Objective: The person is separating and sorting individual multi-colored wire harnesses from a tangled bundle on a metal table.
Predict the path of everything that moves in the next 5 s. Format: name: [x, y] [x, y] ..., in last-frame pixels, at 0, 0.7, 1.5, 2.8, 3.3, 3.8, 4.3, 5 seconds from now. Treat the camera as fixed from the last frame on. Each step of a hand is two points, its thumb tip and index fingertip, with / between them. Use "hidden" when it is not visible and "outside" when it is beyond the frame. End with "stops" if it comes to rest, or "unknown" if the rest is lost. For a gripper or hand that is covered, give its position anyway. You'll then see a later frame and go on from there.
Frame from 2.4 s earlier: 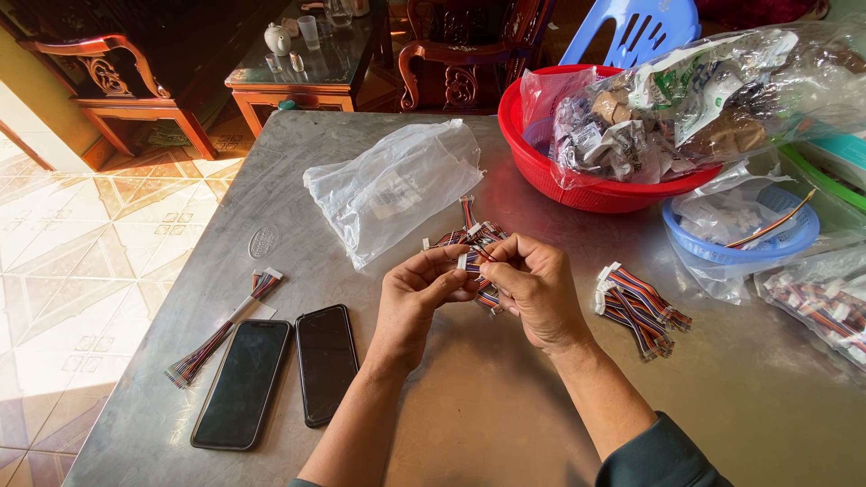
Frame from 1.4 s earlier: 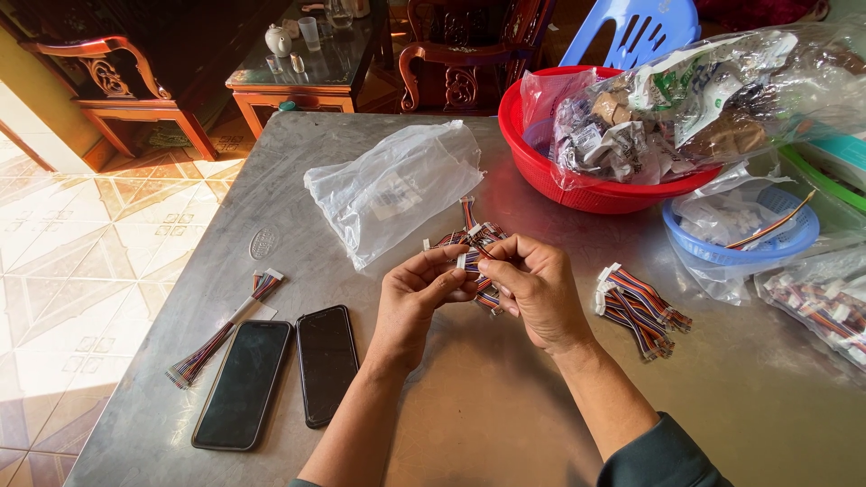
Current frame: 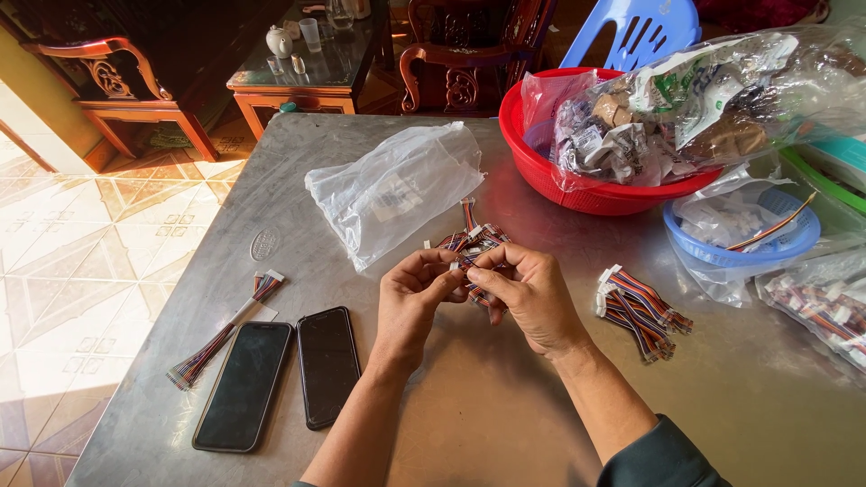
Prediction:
right hand: [469, 272]/[471, 271] [477, 271]/[486, 270] [481, 270]/[487, 272] [465, 269]/[469, 267] [469, 273]/[475, 270] [481, 271]/[490, 272] [478, 269]/[487, 269] [476, 272]/[481, 270]

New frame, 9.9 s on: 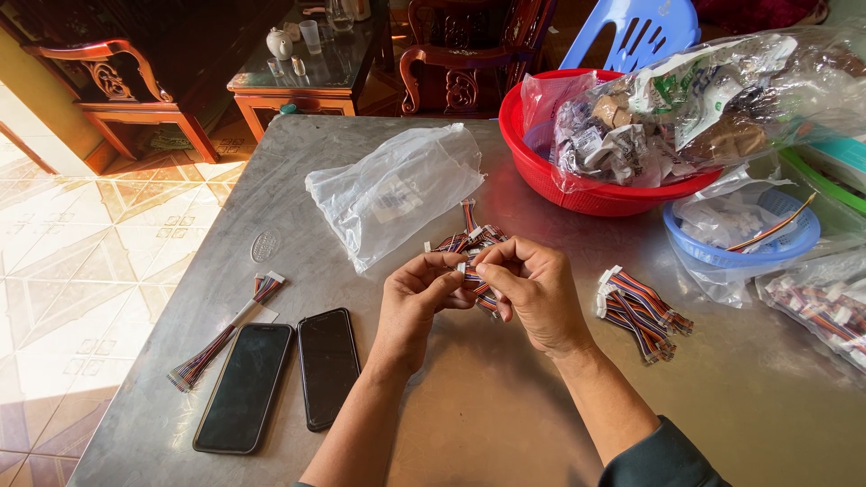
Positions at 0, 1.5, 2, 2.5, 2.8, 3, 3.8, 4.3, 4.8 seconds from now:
multi-colored wire harness with white connectors: [472, 273] [465, 272] [461, 265] [471, 267] [556, 271] [591, 300] [601, 300] stops
left hand: [460, 273]/[464, 261] [459, 265]/[465, 267] [458, 262]/[463, 266] [465, 267]/[466, 265] [438, 257]/[443, 251] [443, 265]/[445, 254] [457, 276]/[458, 266] [476, 278]/[475, 277] [481, 284]/[482, 284]
right hand: [477, 270]/[482, 271] [471, 272]/[470, 271] [472, 274]/[470, 273] [475, 275]/[476, 276] [557, 270]/[558, 269] [589, 296]/[597, 283] [494, 273]/[495, 263] [465, 265]/[470, 263] [469, 263]/[473, 255]

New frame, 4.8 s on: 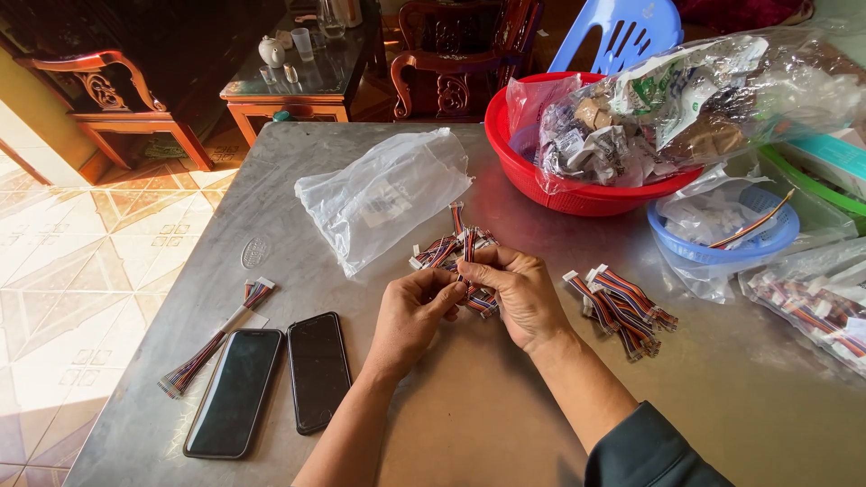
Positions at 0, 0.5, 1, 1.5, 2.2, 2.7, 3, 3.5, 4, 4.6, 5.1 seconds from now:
multi-colored wire harness with white connectors: [467, 260] [458, 287] [465, 272] [461, 262] [462, 259] [447, 257] [447, 256] [451, 258] [452, 259] [475, 257] [473, 262]
left hand: [464, 285]/[465, 285] [450, 268]/[450, 265] [469, 284]/[461, 285] [466, 280]/[469, 288] [463, 282]/[463, 288] [456, 276]/[455, 278] [454, 275]/[450, 275] [452, 274]/[450, 275] [449, 271]/[451, 276] [426, 268]/[430, 264] [444, 266]/[450, 271]
right hand: [451, 265]/[456, 257] [448, 276]/[454, 277] [455, 265]/[460, 270] [445, 257]/[452, 267] [452, 262]/[461, 264] [474, 236]/[464, 246] [452, 269]/[457, 268] [451, 268]/[457, 266] [457, 268]/[463, 261] [461, 282]/[469, 275] [451, 282]/[448, 276]

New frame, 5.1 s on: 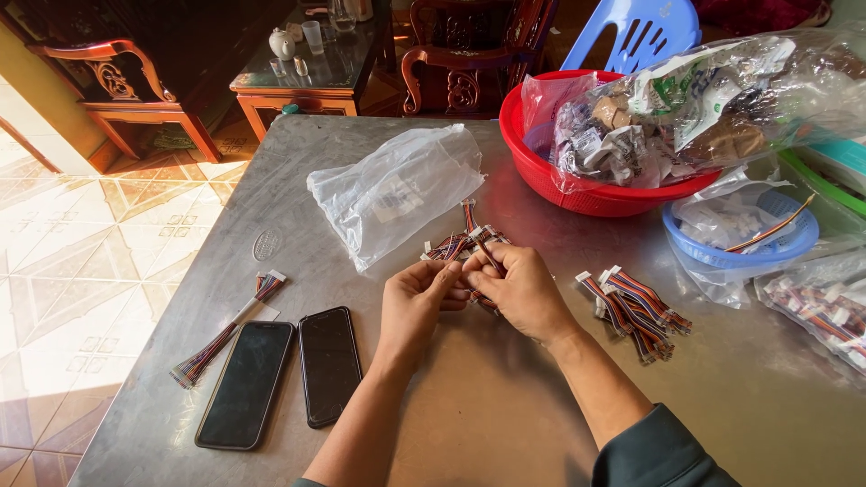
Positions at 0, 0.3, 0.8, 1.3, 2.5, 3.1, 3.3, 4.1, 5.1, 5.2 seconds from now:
multi-colored wire harness with white connectors: [490, 260] [492, 264] [482, 262] [478, 259] [523, 259] [487, 253] [485, 253] [491, 261] stops
left hand: [461, 264]/[465, 269] [468, 285]/[469, 289] [481, 280]/[479, 280] [472, 275]/[475, 274] [473, 317]/[462, 316] [474, 268]/[469, 259] [461, 262]/[458, 257] [454, 261]/[458, 240] [467, 269]/[466, 243] [467, 269]/[467, 244]
right hand: [467, 280]/[464, 274] [486, 247]/[465, 252] [474, 257]/[473, 252] [468, 266]/[474, 266] [503, 241]/[505, 238] [472, 262]/[473, 261] [472, 263]/[473, 261] [471, 272]/[475, 263] stops

